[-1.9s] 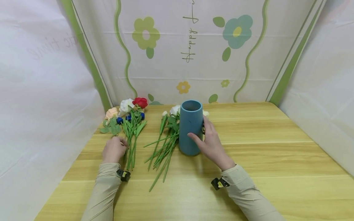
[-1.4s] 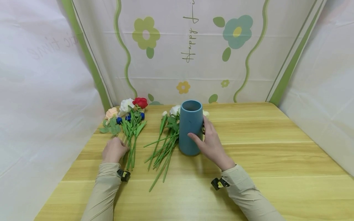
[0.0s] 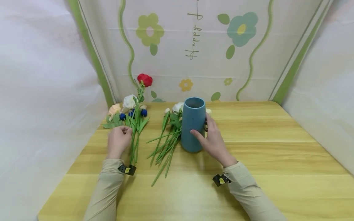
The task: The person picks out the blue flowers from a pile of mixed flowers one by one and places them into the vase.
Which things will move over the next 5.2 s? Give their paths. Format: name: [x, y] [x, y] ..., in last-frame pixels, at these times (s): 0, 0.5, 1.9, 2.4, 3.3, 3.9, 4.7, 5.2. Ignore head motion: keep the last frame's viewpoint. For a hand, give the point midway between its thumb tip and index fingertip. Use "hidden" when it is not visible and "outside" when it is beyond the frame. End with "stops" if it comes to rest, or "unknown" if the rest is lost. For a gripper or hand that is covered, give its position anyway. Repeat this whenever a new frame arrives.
red rose: [144, 82] [155, 83] [176, 100] stops
left hand: [129, 130] [136, 130] [153, 143] [155, 145] [124, 138] [126, 144] stops

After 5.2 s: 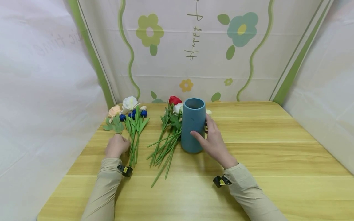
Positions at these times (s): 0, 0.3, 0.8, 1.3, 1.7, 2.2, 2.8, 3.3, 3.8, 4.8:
large white flower: [130, 103] [132, 103] [132, 84] [146, 73] [154, 76] [167, 91] [183, 100] stops
left hand: [124, 146] [126, 143] [132, 132] [141, 130] [146, 132] [152, 139] [157, 145] [134, 131] [112, 142] [115, 152]

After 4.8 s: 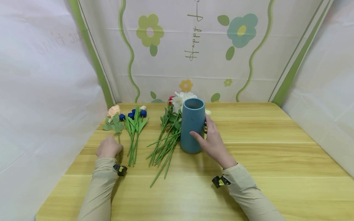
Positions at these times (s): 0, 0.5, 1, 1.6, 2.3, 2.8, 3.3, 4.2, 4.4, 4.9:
peach rose: [113, 112] [114, 113] [114, 113] [115, 112] [122, 107] [121, 93] [145, 81] [170, 98] [169, 99] [164, 102]
left hand: [115, 151] [117, 151] [121, 150] [120, 149] [116, 146] [119, 137] [138, 130] [158, 144] [160, 146] [159, 148]

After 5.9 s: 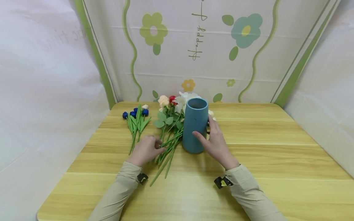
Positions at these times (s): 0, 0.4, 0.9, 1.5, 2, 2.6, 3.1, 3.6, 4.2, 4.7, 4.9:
pale pink tulip: [145, 107] [145, 107] [145, 107] [145, 107] [145, 107] [145, 107] [144, 107] [141, 102] [139, 91] [144, 84] [150, 84]
left hand: [164, 149] [162, 150] [162, 146] [129, 142] [130, 145] [131, 147] [130, 145] [127, 141] [132, 133] [137, 130] [141, 131]

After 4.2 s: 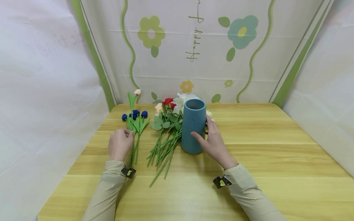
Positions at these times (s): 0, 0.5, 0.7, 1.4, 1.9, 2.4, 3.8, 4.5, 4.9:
pale pink tulip: [137, 93] [142, 86] [148, 86] [161, 97] [171, 105] stops
left hand: [131, 134] [136, 132] [140, 132] [161, 143] [165, 151] [161, 148] [131, 150] [130, 150] [127, 149]

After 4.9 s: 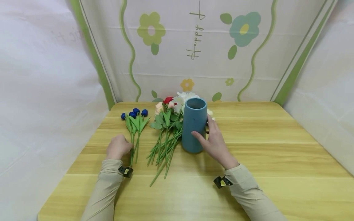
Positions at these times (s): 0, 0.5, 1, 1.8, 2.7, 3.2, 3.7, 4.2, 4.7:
blue tulip: [123, 116] [125, 111] [122, 94] [130, 75] [144, 70] [153, 66] [158, 68] [167, 62] [155, 68]
left hand: [127, 149] [127, 144] [130, 133] [141, 126] [165, 126] [183, 132] [187, 136] [189, 136] [184, 130]
right hand: [200, 123] [200, 123] [200, 123] [202, 119] [200, 125] [185, 143] [187, 146] [188, 145] [193, 139]

